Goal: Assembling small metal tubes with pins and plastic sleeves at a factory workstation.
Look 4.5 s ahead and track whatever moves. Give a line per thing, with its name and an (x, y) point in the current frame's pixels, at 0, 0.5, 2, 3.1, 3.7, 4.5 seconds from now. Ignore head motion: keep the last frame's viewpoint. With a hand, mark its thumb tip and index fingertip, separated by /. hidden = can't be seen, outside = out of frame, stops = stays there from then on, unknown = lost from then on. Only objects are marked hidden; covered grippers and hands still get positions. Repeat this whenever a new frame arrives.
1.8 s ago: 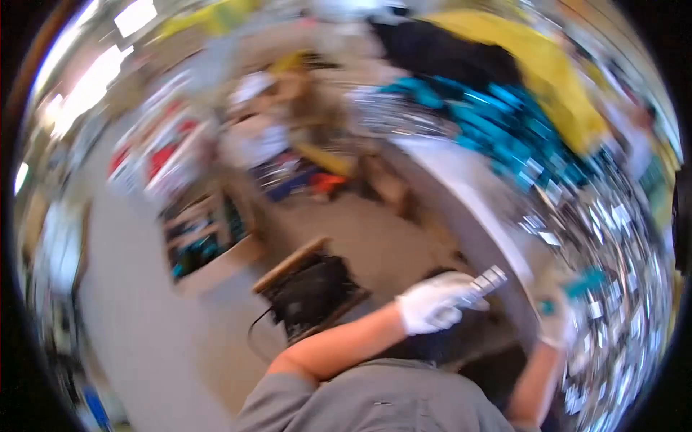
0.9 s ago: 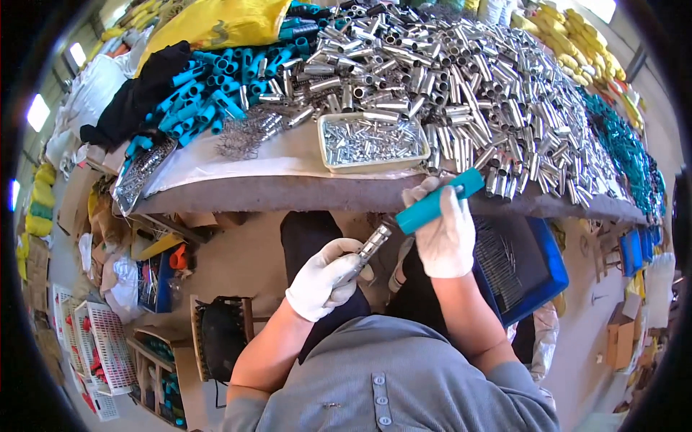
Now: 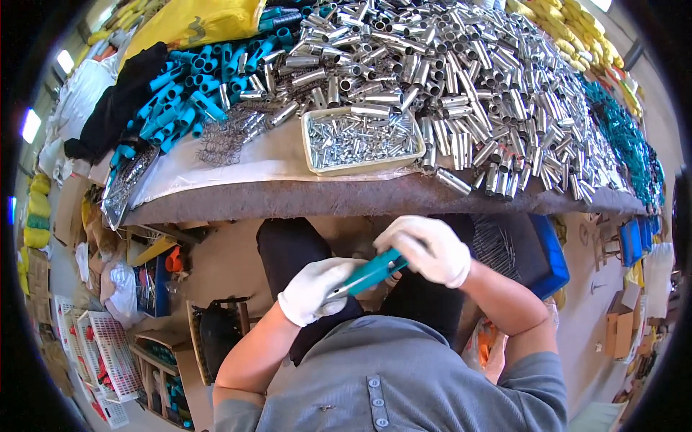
steel tube assembly: (337, 293) hidden hidden (332, 269) (331, 265) hidden
teal slotted plastic sleeve: (373, 271) (384, 267) (356, 198) (325, 209) (327, 201) (343, 190)
small metal pin: hidden hidden hidden hidden (378, 138) (349, 196)
left hand: (352, 269)/(370, 272) (380, 259)/(392, 260) (351, 209)/(357, 199) (309, 210)/(334, 215) (312, 199)/(336, 203) (331, 195)/(341, 193)
right hand: (398, 237)/(383, 243) (398, 225)/(381, 223) (372, 218)/(373, 210) (375, 146)/(378, 139) (378, 140)/(380, 136) (350, 197)/(352, 198)

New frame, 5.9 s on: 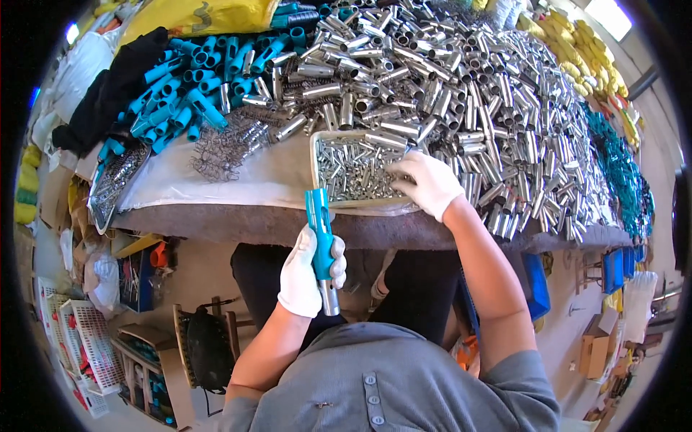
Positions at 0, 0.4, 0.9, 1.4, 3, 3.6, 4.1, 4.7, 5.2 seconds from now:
steel tube assembly: (329, 297) (330, 298) (326, 299) (326, 293) (321, 294) (322, 293) (315, 304) (340, 301) (345, 308)
teal slotted plastic sleeve: (320, 232) (322, 231) (319, 229) (324, 221) (316, 224) (316, 216) (307, 226) (351, 215) (360, 229)
left hand: (305, 228)/(329, 218) (300, 223)/(335, 213) (297, 220)/(337, 209) (303, 214)/(345, 199) (299, 218)/(336, 200) (301, 211)/(338, 190) (292, 222)/(329, 201) (334, 214)/(369, 222) (343, 225)/(372, 237)
right hand: (396, 183)/(392, 173) (393, 175)/(395, 171) (393, 169)/(392, 167) (383, 179)/(383, 172) (359, 167)/(359, 160) (361, 165)/(363, 162) (363, 165)/(366, 165) (365, 232)/(365, 227) (367, 237)/(369, 233)

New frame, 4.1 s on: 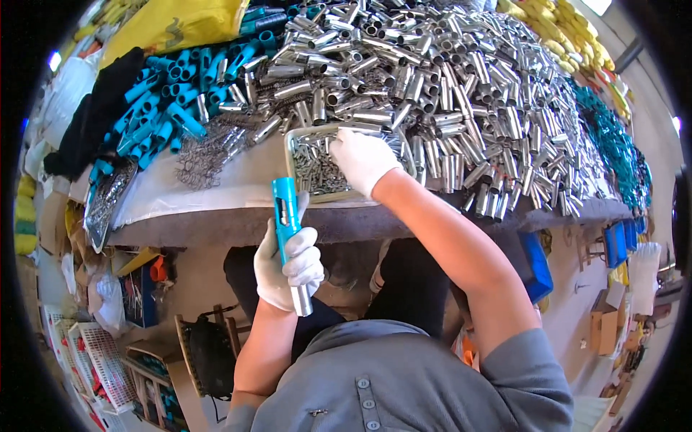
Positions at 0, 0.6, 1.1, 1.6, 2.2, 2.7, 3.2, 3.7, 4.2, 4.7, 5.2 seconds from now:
steel tube assembly: (302, 299) (325, 294) (332, 301) (328, 301) (360, 259) (344, 277) (346, 263) hidden hidden hidden hidden
teal slotted plastic sleeve: (288, 221) (330, 207) (341, 220) (335, 225) (339, 206) (324, 198) (356, 209) (344, 245) (280, 226) (289, 227) (274, 206)
black grip sleeve: hidden hidden hidden hidden hidden hidden (540, 59) (369, 232) (282, 214) (298, 205) (286, 189)
coil spring: hidden hidden hidden hidden hidden hidden hidden hidden hidden (332, 163) (302, 168)
left hand: (273, 219)/(308, 194) (314, 207)/(347, 212) (324, 217)/(353, 227) (318, 216)/(349, 225) (326, 207)/(348, 201) (296, 194)/(330, 196) (360, 220)/(349, 208) (373, 265)/(336, 205) (299, 224)/(292, 222) (314, 225)/(293, 205) (302, 209)/(286, 182)
right hand: (343, 156)/(347, 157) (347, 222)/(347, 217) (350, 228)/(353, 224) (349, 219)/(341, 228) (343, 273)/(345, 256) (517, 60)/(516, 50) (525, 63)/(533, 54) (371, 245)/(360, 223) (307, 95)/(309, 93) (327, 158)/(313, 151) (291, 104)/(276, 95)

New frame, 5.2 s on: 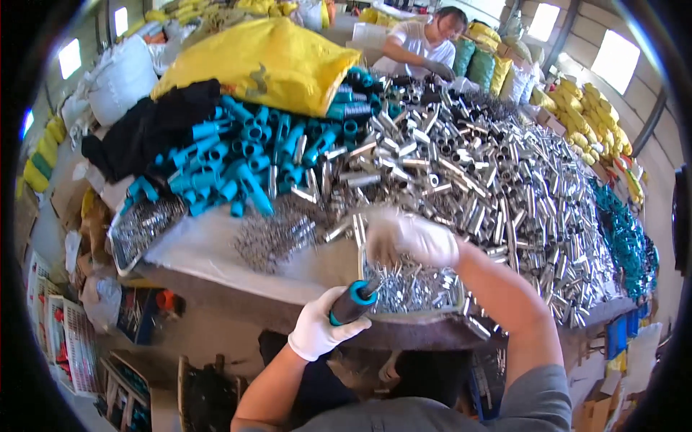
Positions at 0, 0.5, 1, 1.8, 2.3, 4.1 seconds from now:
steel tube assembly: hidden (318, 308) hidden hidden (298, 404) (289, 341)
teal slotted plastic sleeve: (338, 315) (307, 276) (316, 301) (349, 425) hidden hidden
black grip sleeve: (353, 302) (306, 262) (324, 281) (368, 422) (372, 397) (382, 378)
coil spring: (371, 287) (304, 241) (330, 264) hidden hidden hidden
teal pistol-grip handle: hidden (339, 117) (367, 199) (411, 413) (427, 398) (425, 403)
left hand: (367, 325)/(352, 295) (327, 278)/(318, 263) (339, 299)/(326, 283) outside/(369, 426) (351, 407)/(354, 388) (349, 344)/(366, 350)
right hand: (383, 235)/(366, 216) (354, 123)/(341, 92) (398, 207)/(383, 185) (420, 413)/(418, 404) (420, 401)/(412, 396) (421, 386)/(402, 374)

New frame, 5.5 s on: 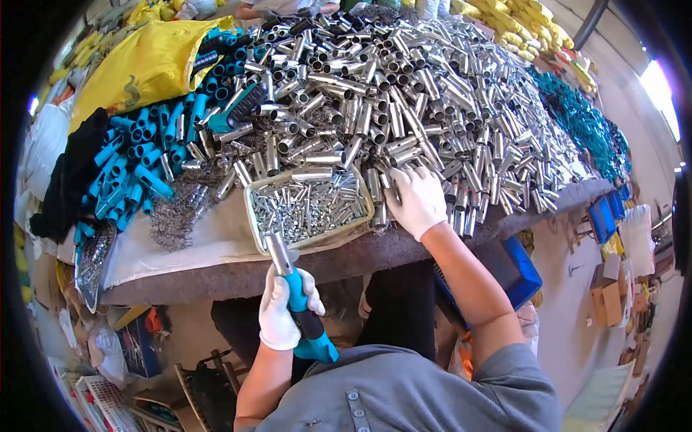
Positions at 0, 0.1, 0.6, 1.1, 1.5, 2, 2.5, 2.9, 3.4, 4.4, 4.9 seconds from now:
steel tube assembly: (279, 254) (290, 258) (329, 270) (337, 278) (309, 276) (187, 227) (205, 227) (275, 267) (323, 333) (342, 335) (333, 328)
teal slotted plastic sleeve: (294, 289) (302, 295) (330, 306) (317, 301) (295, 300) (198, 249) (208, 250) (264, 304) (307, 341) (327, 340) (325, 333)
black grip sleeve: (309, 323) (313, 326) (331, 333) hidden hidden hidden hidden (254, 326) hidden hidden hidden
teal pistol-grip handle: (318, 349) (321, 351) (329, 354) (267, 333) (264, 335) (241, 307) (218, 275) (251, 345) (234, 363) (252, 365) (251, 370)
short steel insert tube: hidden hidden (404, 158) (355, 257) (323, 248) (176, 200) (199, 201) (280, 246) (321, 269) (395, 304) hidden
black ribbed nozzle cap: hidden hidden hidden hidden hidden hidden (301, 23) (259, 215) (344, 333) (367, 329) (349, 321)
left hand: (273, 281)/(292, 255) (283, 283)/(302, 258) (321, 296)/(337, 272) (329, 305)/(337, 276) (299, 300)/(315, 277) (179, 238)/(202, 234) (189, 238)/(222, 240) (254, 284)/(294, 278) (326, 347)/(331, 334) (346, 347)/(351, 342) (343, 332)/(335, 322)
right hand: (394, 190)/(397, 180) (398, 195)/(396, 187) (402, 175)/(399, 168) (379, 251)/(365, 241) (345, 239)/(336, 227) (315, 26)/(301, 16) (303, 33)/(308, 17) (276, 220)/(253, 182) (357, 309)/(329, 269) (386, 314)/(363, 262) (347, 293)/(349, 284)

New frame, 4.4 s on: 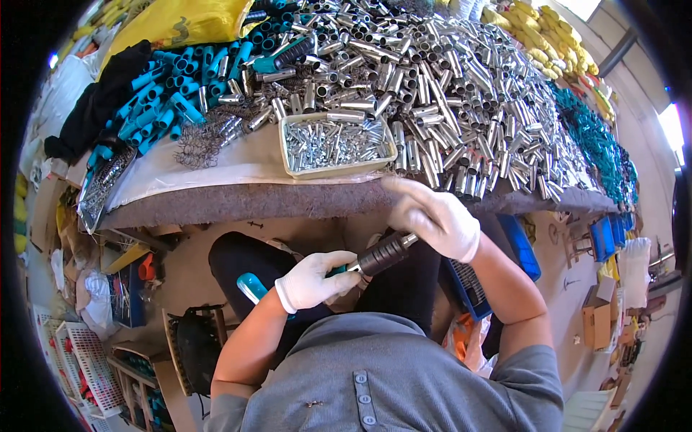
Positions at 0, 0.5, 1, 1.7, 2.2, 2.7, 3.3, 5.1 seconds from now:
teal slotted plastic sleeve: (337, 271) (337, 264) (275, 252) hidden hidden hidden hidden (336, 277)
black grip sleeve: hidden hidden (306, 262) (357, 291) (354, 286) hidden hidden (362, 290)
teal pistol-grip handle: (254, 288) (251, 296) (356, 275) (370, 302) (366, 299) hidden hidden hidden
black ribbed nozzle cap: (383, 255) (366, 245) (250, 245) hidden hidden hidden hidden hidden
left hand: (357, 278)/(361, 277) (356, 263)/(347, 256) (227, 216)/(231, 224) (349, 275)/(349, 284) (347, 275)/(345, 281) (347, 248)/(341, 246) (339, 251)/(334, 247) (298, 263)/(296, 259)
right hand: (403, 242)/(388, 184) (369, 214)/(372, 208) (357, 301)/(351, 268) (371, 304)/(370, 285) (365, 296)/(366, 280) (350, 284)/(351, 273) (349, 265)/(347, 263) (401, 289)/(406, 283)

